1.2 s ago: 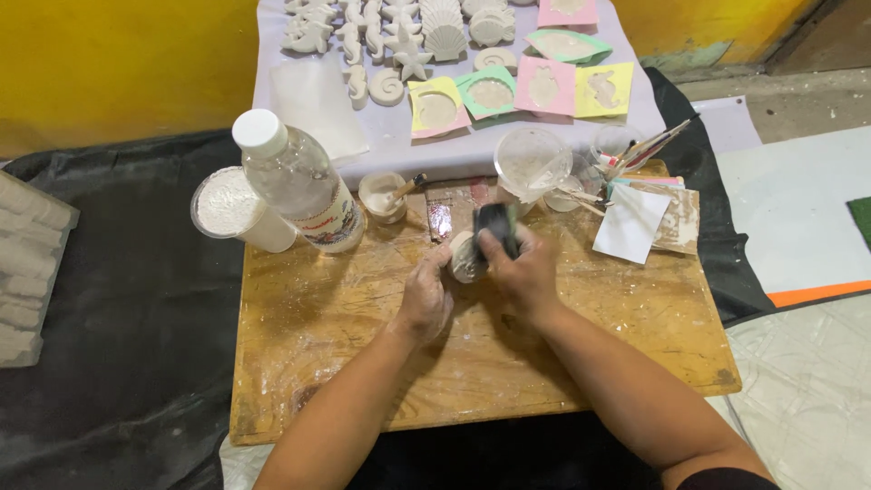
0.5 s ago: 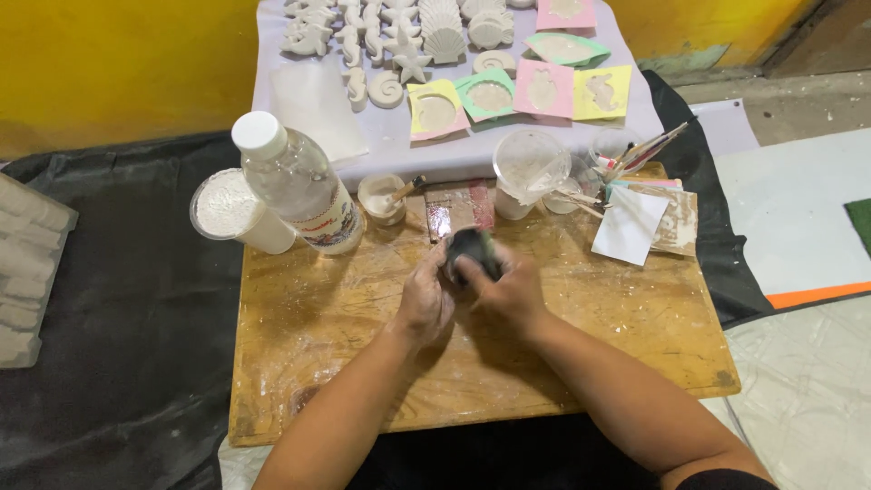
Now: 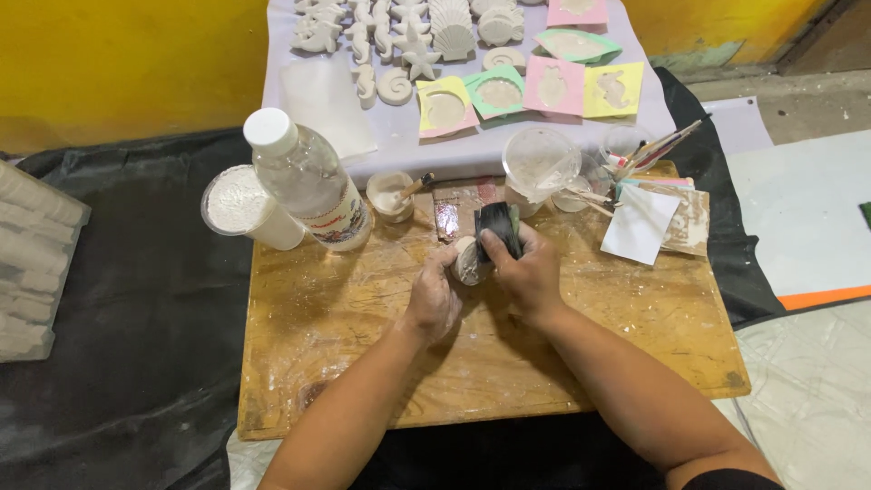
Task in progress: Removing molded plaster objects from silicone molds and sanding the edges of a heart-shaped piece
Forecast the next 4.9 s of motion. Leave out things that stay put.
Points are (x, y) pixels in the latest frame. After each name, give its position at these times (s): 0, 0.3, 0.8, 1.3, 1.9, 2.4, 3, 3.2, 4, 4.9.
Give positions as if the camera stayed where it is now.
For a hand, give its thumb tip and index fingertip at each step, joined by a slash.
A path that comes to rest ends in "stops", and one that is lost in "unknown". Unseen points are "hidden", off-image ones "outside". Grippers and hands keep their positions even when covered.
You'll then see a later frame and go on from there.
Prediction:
black and green sanding sponge: (498, 230) (493, 235) (478, 253) (496, 235) (494, 233) (477, 251) (475, 251) (484, 246) (491, 236) (484, 235)
left hand: (459, 259)/(480, 244) (457, 267)/(478, 249) (472, 260)/(493, 246) (464, 261)/(481, 240) (460, 263)/(476, 238) (466, 269)/(482, 249) (468, 271)/(488, 265) (458, 258)/(473, 231) (456, 264)/(474, 236) (456, 264)/(473, 238)
right hand: (479, 228)/(485, 243) (471, 242)/(478, 253) (459, 248)/(474, 266) (476, 242)/(486, 255) (478, 237)/(488, 254) (454, 258)/(466, 266) (453, 259)/(467, 266) (462, 245)/(470, 261) (469, 242)/(479, 257) (478, 242)/(486, 255)

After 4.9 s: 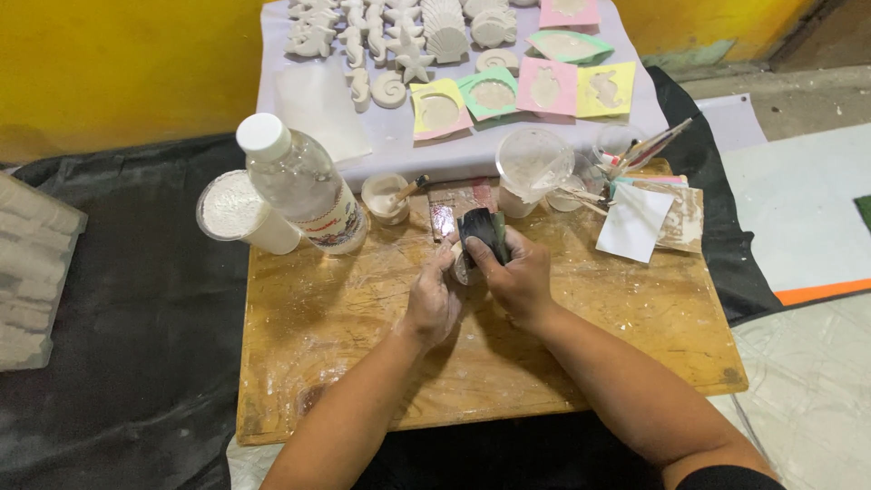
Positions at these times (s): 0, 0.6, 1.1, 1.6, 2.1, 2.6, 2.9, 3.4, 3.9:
black and green sanding sponge: (482, 234) (486, 240) (466, 258) (490, 232) (474, 246) (475, 249) (476, 248) (490, 228) (481, 241)
small rounded white plaster piece: (460, 263) (455, 254) (443, 250) (458, 256) (452, 264) stops
left hand: (454, 264)/(471, 237) (436, 244)/(464, 225) (421, 240)/(462, 230) (442, 245)/(464, 225) stops
right hand: (475, 241)/(483, 253) (458, 254)/(493, 262) (450, 266)/(471, 277) (471, 238)/(480, 252) (457, 250)/(470, 265) (457, 255)/(468, 271) (449, 253)/(462, 265) (464, 235)/(480, 254) (457, 247)/(475, 259)

